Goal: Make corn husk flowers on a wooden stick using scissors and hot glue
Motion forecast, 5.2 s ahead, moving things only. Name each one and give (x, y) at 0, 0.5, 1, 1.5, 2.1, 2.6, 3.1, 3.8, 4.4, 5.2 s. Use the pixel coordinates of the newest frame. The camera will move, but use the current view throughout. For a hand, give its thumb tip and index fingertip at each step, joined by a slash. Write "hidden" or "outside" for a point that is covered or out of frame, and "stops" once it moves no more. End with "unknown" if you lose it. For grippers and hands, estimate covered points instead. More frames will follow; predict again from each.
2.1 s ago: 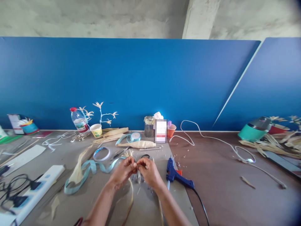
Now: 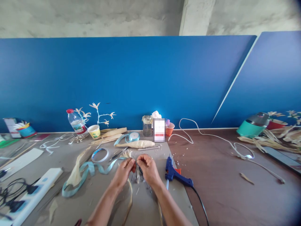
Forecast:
small corn husk petal: (136, 161) (138, 160) (137, 160) (137, 161) (136, 160) (137, 161) (134, 161) (135, 163) (134, 159) (131, 158)
left hand: (135, 159)/(134, 169) (134, 159)/(134, 157) (136, 160)/(136, 165) (136, 160)/(136, 165) (134, 160)/(134, 165) (137, 162)/(138, 165) (133, 159)/(133, 160) (132, 158)/(132, 159) (134, 158)/(134, 162) (131, 158)/(130, 156)
right hand: (138, 161)/(139, 163) (141, 158)/(141, 160) (139, 158)/(140, 156) (138, 159)/(140, 163) (138, 160)/(136, 159) (138, 160)/(139, 161) (136, 162)/(136, 164) (142, 154)/(139, 170) (139, 161)/(137, 166) (137, 165)/(135, 169)

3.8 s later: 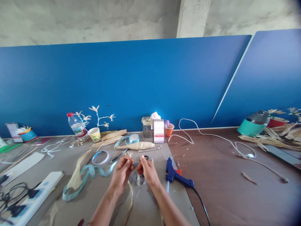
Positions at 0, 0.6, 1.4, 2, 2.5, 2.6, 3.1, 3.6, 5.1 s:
small corn husk petal: (135, 164) (134, 161) (131, 160) (130, 158) (131, 159) (133, 161) (132, 159) (132, 162) (136, 162)
left hand: (131, 160)/(131, 161) (134, 160)/(133, 164) (130, 160)/(129, 158) (131, 160)/(129, 164) (132, 161)/(130, 165) (133, 162)/(132, 161) (133, 161)/(132, 163) (135, 165)/(133, 166) (135, 161)/(136, 173)
right hand: (142, 155)/(139, 171) (139, 163)/(137, 168) (137, 167)/(135, 171) (138, 167)/(136, 172) (138, 166)/(136, 172) (140, 165)/(138, 170) (138, 166)/(136, 172) (138, 165)/(135, 171) (139, 161)/(138, 164)

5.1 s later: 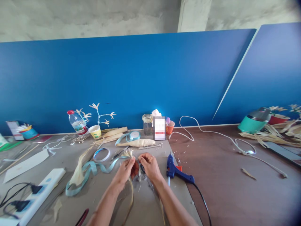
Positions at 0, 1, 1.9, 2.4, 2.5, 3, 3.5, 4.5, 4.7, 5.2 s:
black-handled scissors: (142, 168) (142, 168) (142, 168) (142, 168) (142, 168) (142, 168) (142, 168) (142, 168) (142, 168) (136, 164)
small corn husk petal: (137, 159) (136, 159) (138, 161) (136, 159) (136, 159) (136, 160) (137, 160) (127, 154) stops
left hand: (136, 157)/(138, 170) (134, 156)/(134, 169) (136, 161)/(137, 163) (133, 156)/(134, 169) unknown
right hand: (140, 157)/(139, 161) (139, 159)/(138, 162) (140, 160)/(139, 162) (138, 159)/(138, 161) (138, 160)/(137, 162) (138, 160)/(138, 164) (137, 160)/(137, 164) (147, 166)/(139, 155) (146, 168)/(138, 158) (145, 166)/(140, 162)

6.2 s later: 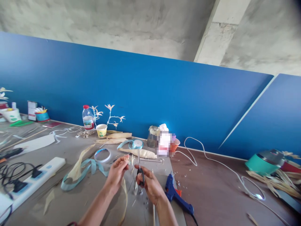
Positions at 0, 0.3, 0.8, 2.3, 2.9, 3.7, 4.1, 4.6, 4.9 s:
black-handled scissors: (140, 167) (132, 171) (132, 171) (144, 165) (146, 163) (143, 174) stops
small corn husk petal: (129, 159) (129, 160) (130, 162) (130, 160) (131, 159) (138, 168) (143, 167) (143, 166) (138, 169)
small corn husk petal: (136, 188) (136, 188) (136, 188) (136, 188) (136, 188) (136, 188) (136, 189) (136, 179) (137, 172)
left hand: (129, 160)/(128, 160) (128, 159)/(127, 161) (132, 162)/(130, 165) (130, 161)/(127, 163) (131, 162)/(131, 162) (140, 170)/(138, 167) (138, 179)/(137, 185) (138, 177)/(137, 180) (141, 172)/(138, 176)
right hand: (138, 175)/(135, 167) (131, 181)/(129, 175) (129, 180)/(126, 175) (146, 175)/(145, 171) (145, 175)/(144, 172) (140, 169)/(138, 169) (148, 165)/(146, 168) (146, 165)/(145, 168) (140, 170)/(140, 175)

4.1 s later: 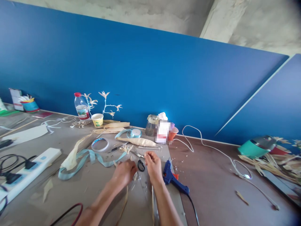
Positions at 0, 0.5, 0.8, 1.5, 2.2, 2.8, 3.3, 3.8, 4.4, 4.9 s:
small corn husk petal: (142, 156) (141, 155) (136, 157) (138, 155) (138, 155) (138, 155) (140, 155) (145, 153) (149, 151) (150, 151)
small corn husk petal: (135, 175) (135, 166) (135, 160) (137, 158) (137, 158) (138, 157) hidden hidden hidden hidden
left hand: (136, 166)/(135, 171) (136, 165)/(136, 167) (139, 160)/(137, 164) (138, 158)/(137, 165) (139, 158)/(138, 165) (137, 159)/(137, 165) (137, 159)/(137, 165) (131, 167)/(127, 170) (127, 166)/(126, 169) (132, 162)/(133, 166)
right hand: (146, 154)/(145, 156) (145, 153)/(144, 156) (138, 159)/(138, 163) (140, 156)/(139, 161) (138, 157)/(137, 158) (140, 156)/(141, 155) (139, 157)/(138, 162) (145, 154)/(145, 158) (149, 153)/(148, 156) (150, 151)/(149, 155)

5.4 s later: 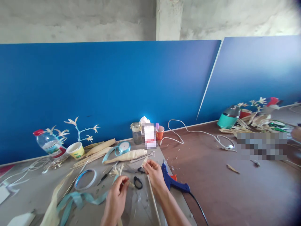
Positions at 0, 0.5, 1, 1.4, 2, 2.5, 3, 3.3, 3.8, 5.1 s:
small corn husk petal: (144, 163) (146, 161) (146, 161) (146, 160) (146, 160) (145, 165) (147, 163) (147, 162) (145, 164) (139, 170)
left hand: (129, 181)/(129, 181) (144, 193)/(145, 193) (138, 194)/(141, 196) (140, 190)/(142, 193) (137, 190)/(140, 194) (134, 185)/(135, 189) (137, 187)/(139, 191) (133, 196)/(131, 200) (130, 185)/(131, 191) (136, 185)/(135, 174)
right hand: (144, 162)/(145, 167) (146, 162)/(146, 166) (145, 162)/(145, 165) (146, 162)/(146, 165) (147, 161)/(148, 165) (144, 167)/(145, 169) (147, 164)/(149, 166) (146, 165)/(148, 167) (145, 166)/(147, 167) (139, 171)/(141, 174)

